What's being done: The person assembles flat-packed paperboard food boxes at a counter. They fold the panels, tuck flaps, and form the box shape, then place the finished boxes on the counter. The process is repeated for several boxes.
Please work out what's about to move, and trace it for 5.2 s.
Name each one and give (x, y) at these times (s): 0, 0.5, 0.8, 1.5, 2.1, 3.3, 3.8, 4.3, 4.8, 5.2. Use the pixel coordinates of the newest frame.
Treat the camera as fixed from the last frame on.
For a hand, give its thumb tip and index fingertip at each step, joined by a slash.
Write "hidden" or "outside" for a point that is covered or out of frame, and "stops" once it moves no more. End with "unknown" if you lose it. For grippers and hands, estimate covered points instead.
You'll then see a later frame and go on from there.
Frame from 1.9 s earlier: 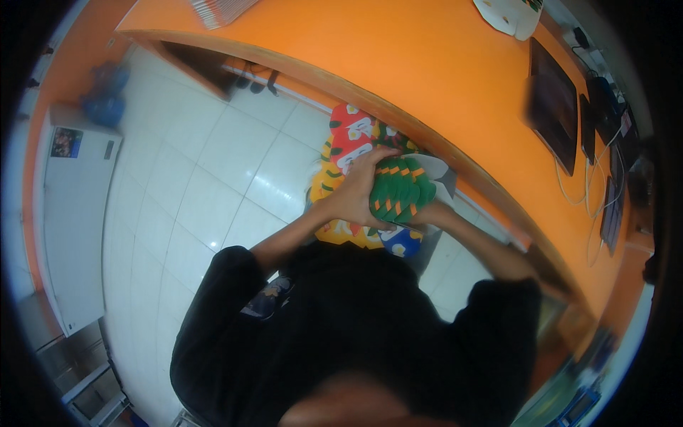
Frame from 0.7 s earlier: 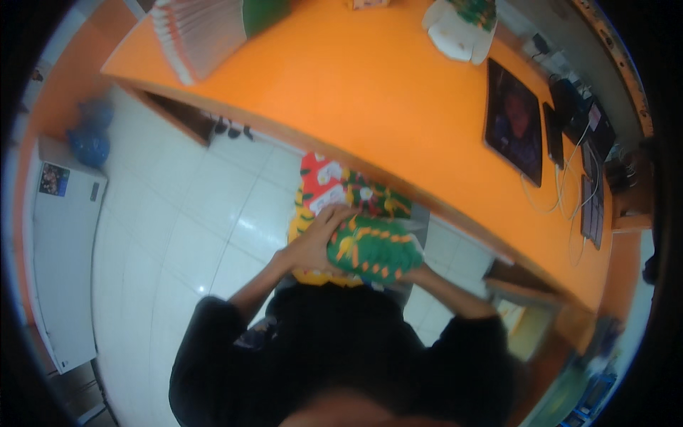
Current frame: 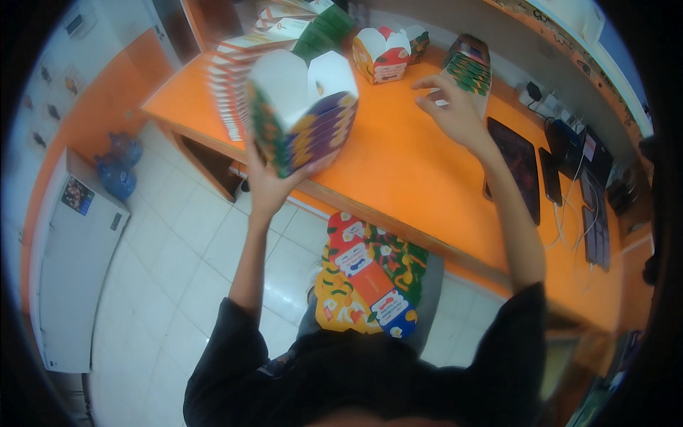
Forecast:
stack of nested colorful food boxes: (302, 115) (300, 97) (302, 98) (309, 92) stops
assembled colorful food box: (381, 54) (381, 54) (377, 54) (454, 65) (364, 202) (429, 260) (427, 267) (420, 271) (390, 140) (387, 137)
assembled colorful food box: (417, 46) (438, 77) (450, 98) (478, 161) (547, 229) (460, 276) (457, 280) (441, 272) (390, 119) (387, 115)
left hand: (314, 167)/(264, 127) (332, 139)/(279, 117) (329, 142)/(274, 119) (359, 200)/(275, 166) (308, 229)/(325, 194) (399, 262)/(393, 209) (407, 296)/(407, 219) (385, 312)/(419, 233) (384, 175)/(336, 125) (360, 259)/(357, 233)
right hand: (418, 101)/(415, 86) (411, 58)/(398, 45) (402, 60)/(394, 54) (481, 111)/(469, 99) (577, 253)/(594, 210) (412, 293)/(405, 260) (397, 301)/(391, 274) (421, 306)/(410, 277) (540, 190)/(540, 184) (546, 178)/(543, 166)

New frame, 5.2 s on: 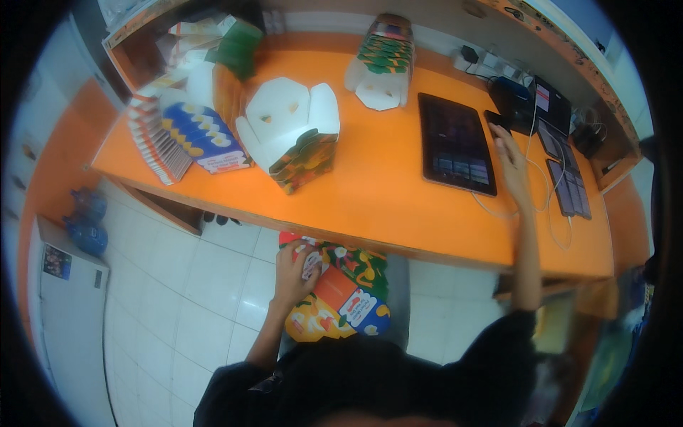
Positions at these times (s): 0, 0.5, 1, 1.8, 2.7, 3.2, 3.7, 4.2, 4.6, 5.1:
colorful die-cut paperboard box blank: (335, 288) (335, 288) (337, 289) (340, 290) (313, 300) (313, 320) (322, 316) (336, 293) (314, 288) (289, 262)
left hand: (317, 269)/(306, 244) (313, 279)/(291, 248) (318, 277)/(296, 246) (322, 258)/(321, 247) (294, 326)/(292, 326) (272, 303)/(274, 300) (311, 293)/(303, 282) (343, 294)/(326, 266) (258, 287)/(312, 258) (314, 363)/(302, 333)
right hand: (494, 143)/(490, 130) (365, 256)/(365, 252) (358, 261)/(363, 252) (389, 257)/(391, 247) (331, 314)/(337, 255) (317, 300)/(314, 248) (338, 282)/(334, 272) (366, 254)/(362, 243) (355, 298)/(347, 292) (345, 357)/(350, 336)

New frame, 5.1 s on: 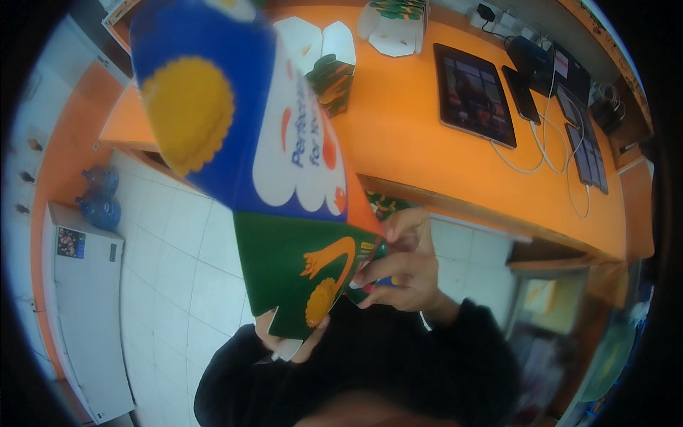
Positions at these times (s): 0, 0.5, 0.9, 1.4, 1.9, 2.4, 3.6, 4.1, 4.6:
colorful die-cut paperboard box blank: (299, 197) (265, 203) (282, 202) (266, 203) (277, 208) (313, 210) (353, 255) (354, 242) (337, 276)
left hand: (324, 315)/(312, 280) (319, 293)/(327, 259) (319, 290)/(332, 255) (312, 282)/(317, 245) (324, 282)/(331, 245) (332, 298)/(349, 270) (289, 294)/(311, 246) (311, 265)/(335, 224) (325, 293)/(353, 251)
right hand: (357, 307)/(363, 283) (331, 285)/(353, 265) (332, 285)/(360, 207) (333, 271)/(348, 257) (339, 262)/(352, 249) (356, 282)/(358, 215) (386, 244)/(419, 151) (380, 233)/(399, 170) (372, 263)/(361, 241)

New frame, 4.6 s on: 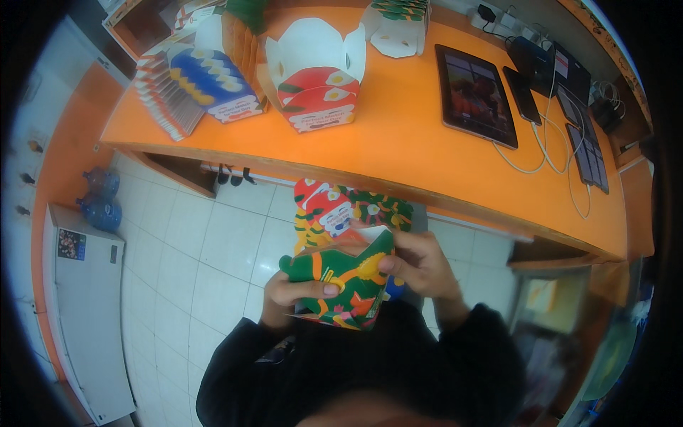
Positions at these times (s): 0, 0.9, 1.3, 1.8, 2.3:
colorful die-cut paperboard box blank: (341, 278) (360, 247) (359, 249) (361, 255) (357, 262)
left hand: (330, 295)/(356, 253) (357, 241)/(357, 224) (355, 244)/(360, 222) (353, 242)/(364, 222) (352, 235)/(361, 221)
right hand: (376, 265)/(365, 242) (389, 215)/(380, 202) (386, 223)/(374, 217) (398, 221)/(387, 221) (387, 222)/(378, 205)

